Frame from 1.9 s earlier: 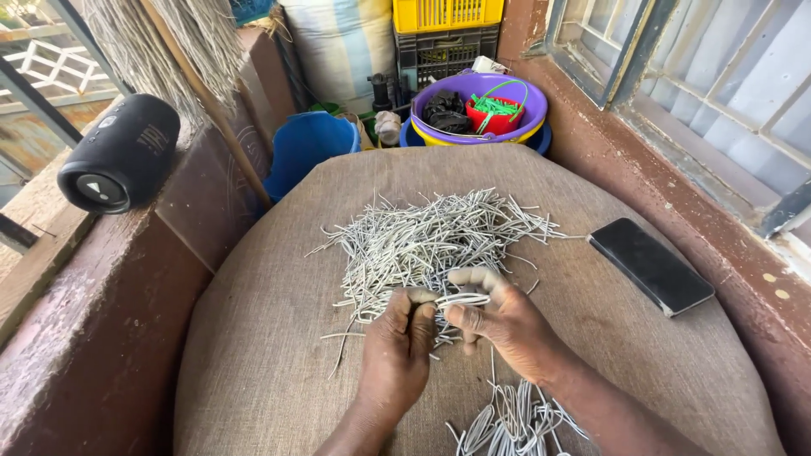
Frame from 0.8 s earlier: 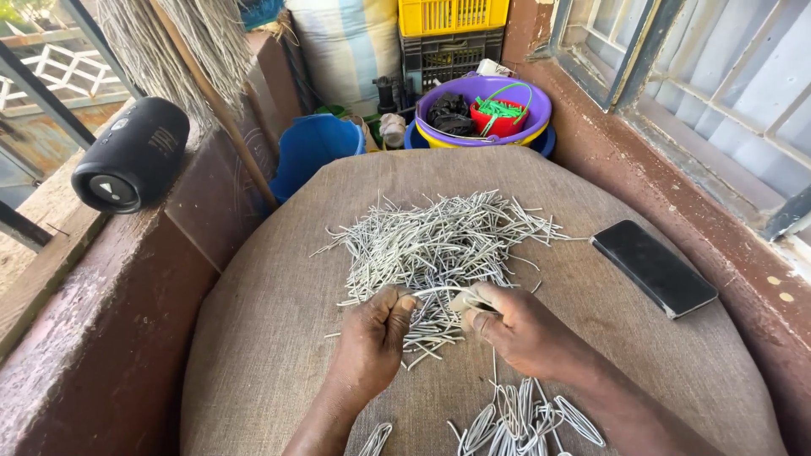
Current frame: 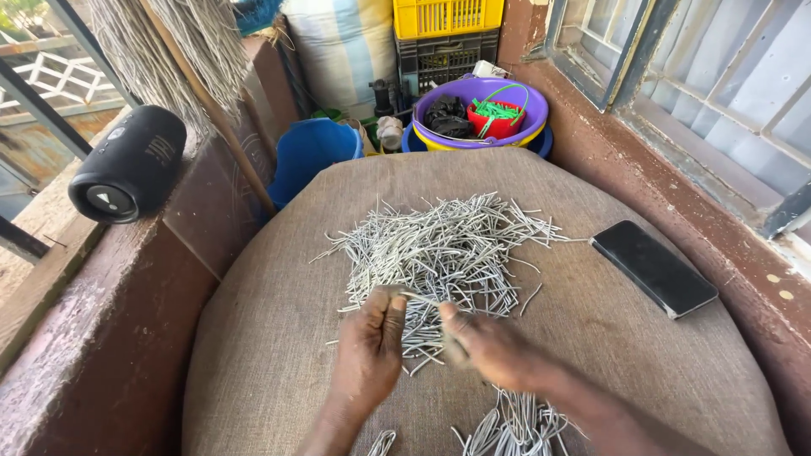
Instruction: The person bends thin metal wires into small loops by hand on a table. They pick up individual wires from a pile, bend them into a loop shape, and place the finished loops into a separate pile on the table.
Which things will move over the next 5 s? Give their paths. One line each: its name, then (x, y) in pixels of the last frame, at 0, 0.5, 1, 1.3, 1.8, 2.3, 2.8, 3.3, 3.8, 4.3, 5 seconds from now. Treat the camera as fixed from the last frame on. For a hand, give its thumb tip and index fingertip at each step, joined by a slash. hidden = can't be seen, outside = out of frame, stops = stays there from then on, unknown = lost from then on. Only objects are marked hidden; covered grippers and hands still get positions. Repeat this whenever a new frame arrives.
coiled grey wire: (437, 304) (430, 334) (443, 315) (442, 307) (461, 300) (478, 292) (475, 297) (476, 307) (462, 298) (438, 316) (448, 318)
left hand: (400, 300)/(416, 310) (402, 324)/(418, 305) (408, 322)/(411, 303) (413, 313)/(422, 292) (413, 320)/(419, 293) (422, 309)/(412, 282) (447, 322)/(461, 332) (424, 317)/(428, 317) (416, 311)/(424, 315) (417, 321)/(432, 331) (434, 324)/(453, 318)
right hand: (453, 308)/(466, 362) (436, 314)/(440, 389) (464, 308)/(472, 369) (457, 301)/(473, 356) (433, 310)/(428, 365) (463, 304)/(471, 299) (463, 319)/(451, 295) (469, 326)/(487, 335) (470, 309)/(451, 319) (462, 295)/(438, 357) (466, 290)/(452, 363)

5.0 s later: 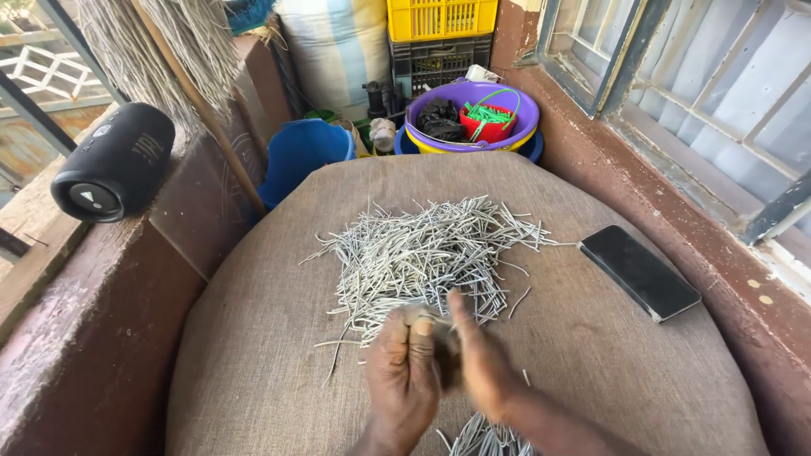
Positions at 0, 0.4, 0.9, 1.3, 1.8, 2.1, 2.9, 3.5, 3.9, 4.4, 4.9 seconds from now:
coiled grey wire: (438, 320) (466, 323) (454, 321) (435, 318) (442, 323) (478, 330) (460, 311) (459, 330) (464, 303) (481, 341) (458, 296)
left hand: (424, 326)/(443, 321) (435, 332)/(447, 328) (425, 330)/(442, 339) (417, 319)/(426, 296) (439, 336)/(439, 310) (447, 346)/(463, 350) (423, 322)/(423, 312) (421, 314)/(439, 333) (423, 321)/(425, 305) (452, 343)/(458, 343) (437, 319)/(434, 325)
right hand: (457, 293)/(443, 366) (478, 291)/(507, 334) (462, 292)/(507, 333) (436, 303)/(457, 353) (440, 310)/(433, 345) (473, 295)/(515, 330) (477, 284)/(497, 333) (440, 345)/(464, 340) (481, 288)/(479, 319) (461, 308)/(460, 349) (466, 300)/(451, 288)

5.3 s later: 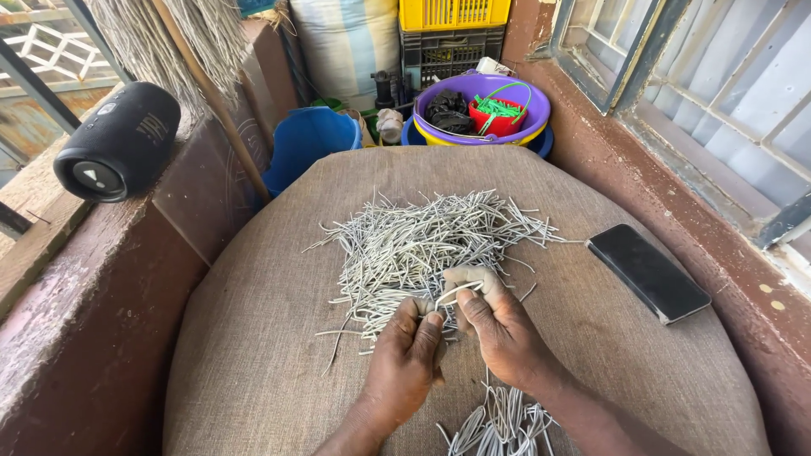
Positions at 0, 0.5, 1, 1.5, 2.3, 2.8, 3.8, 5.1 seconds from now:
coiled grey wire: (459, 291) (455, 294) (453, 296) (433, 315) (448, 310) (453, 302) (448, 311) (439, 319)
left hand: (439, 317)/(440, 332) (410, 307)/(408, 310) (414, 305)/(418, 313) (419, 319)/(437, 326) (409, 326)/(423, 352) (414, 326)/(430, 343) (417, 304)/(414, 299) (429, 317)/(452, 297)
right hand: (463, 294)/(444, 278) (462, 309)/(431, 304) (472, 279)/(455, 317) (452, 296)/(457, 355) (461, 286)/(485, 329) (470, 289)/(483, 313) (459, 309)/(444, 337) (447, 329)/(463, 350)

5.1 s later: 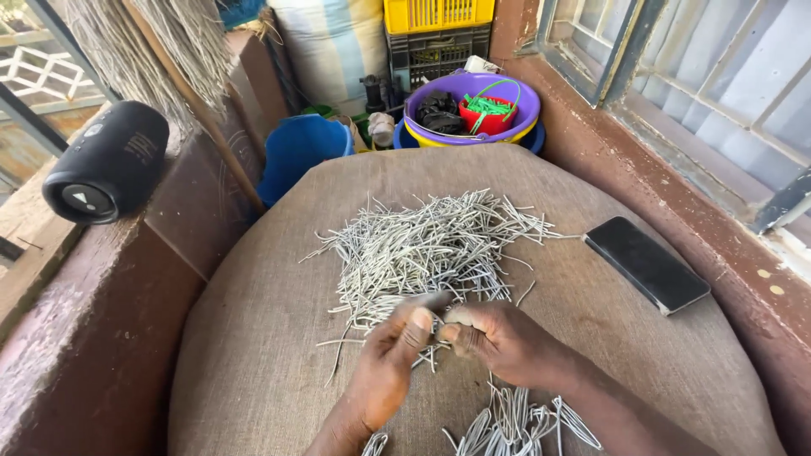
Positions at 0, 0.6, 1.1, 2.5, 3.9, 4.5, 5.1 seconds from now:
coiled grey wire: (438, 322) (412, 320) (444, 314) (441, 318) (437, 297) (425, 313) (434, 319)
left hand: (428, 321)/(451, 299) (370, 298)/(402, 309) (346, 294)/(396, 313) (441, 320)/(434, 337) (411, 310)/(403, 311) (400, 308)/(406, 300) (421, 317)/(420, 325)
right hand: (447, 332)/(464, 351) (442, 318)/(455, 340) (438, 319)/(455, 345) (432, 322)/(458, 327) (464, 307)/(456, 337) (437, 328)/(440, 361) (447, 333)/(468, 365)

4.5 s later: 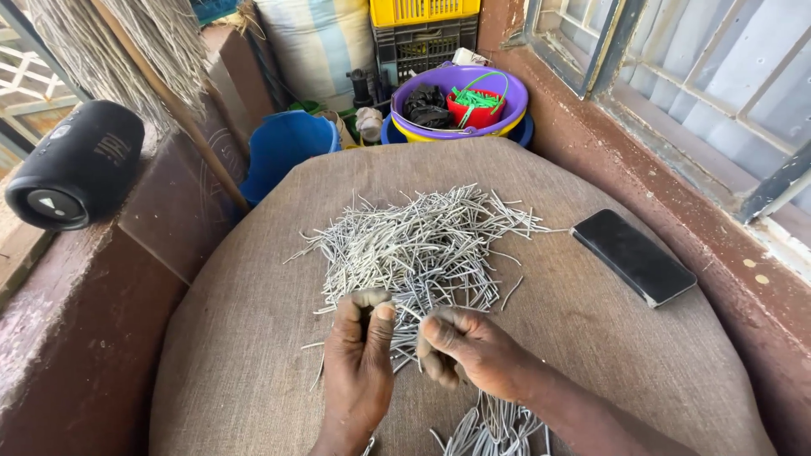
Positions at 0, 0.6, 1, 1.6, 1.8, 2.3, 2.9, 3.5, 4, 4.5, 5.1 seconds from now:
coiled grey wire: (413, 314) (422, 319) (418, 325) (419, 334) (424, 333) (424, 322) (446, 371) hidden hidden hidden hidden
short straight wire piece: (543, 431) (543, 431) (543, 431) (543, 431) (543, 431) (543, 431) (543, 431) (543, 431) (543, 431) (549, 421) (536, 400)
left hand: (387, 310)/(394, 302) (409, 318)/(408, 327) (410, 320)/(411, 325) (407, 312)/(411, 320) (419, 321)/(420, 326) (406, 307)/(411, 310) (440, 362)/(440, 371) (432, 343)/(442, 332) outside/(526, 428) (497, 425)/(497, 411) outside/(476, 425)
right hand: (426, 329)/(429, 363) (436, 333)/(458, 365) (418, 353)/(425, 371) (431, 340)/(439, 354) (431, 360)/(439, 371) (428, 347)/(432, 375) (455, 387)/(442, 400) (480, 258)/(478, 265) (507, 250)/(500, 255) (552, 368)/(562, 388) (563, 333)/(555, 346)

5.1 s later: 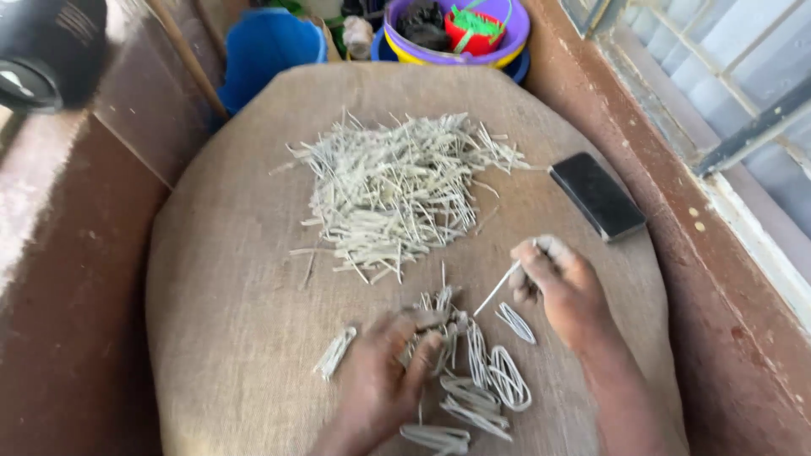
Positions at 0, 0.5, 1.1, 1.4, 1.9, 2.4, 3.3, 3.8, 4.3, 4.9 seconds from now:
short straight wire piece: (497, 289) (449, 312) (453, 264) hidden hidden hidden hidden hidden hidden hidden
coiled grey wire: (475, 417) (475, 417) (475, 417) (475, 417) (475, 417) (475, 417) (465, 377) (474, 396) (486, 382) (492, 368)
left hand: (435, 339)/(442, 318) (434, 327)/(437, 318) (410, 266)/(423, 268) (373, 224)/(362, 177) (426, 360)/(415, 327) (400, 335)/(407, 322) (440, 375)/(442, 355) (470, 392)/(466, 388) (419, 345)/(411, 354) (466, 393)/(468, 388)
right hand: (524, 252)/(515, 263) (461, 309)/(451, 302) (524, 310)/(518, 298) (515, 313)/(508, 302) (513, 322)/(511, 312) (496, 406)/(498, 375) (457, 402)/(453, 361) (452, 398)/(451, 387) (488, 383)/(467, 371) (489, 373)/(458, 365)

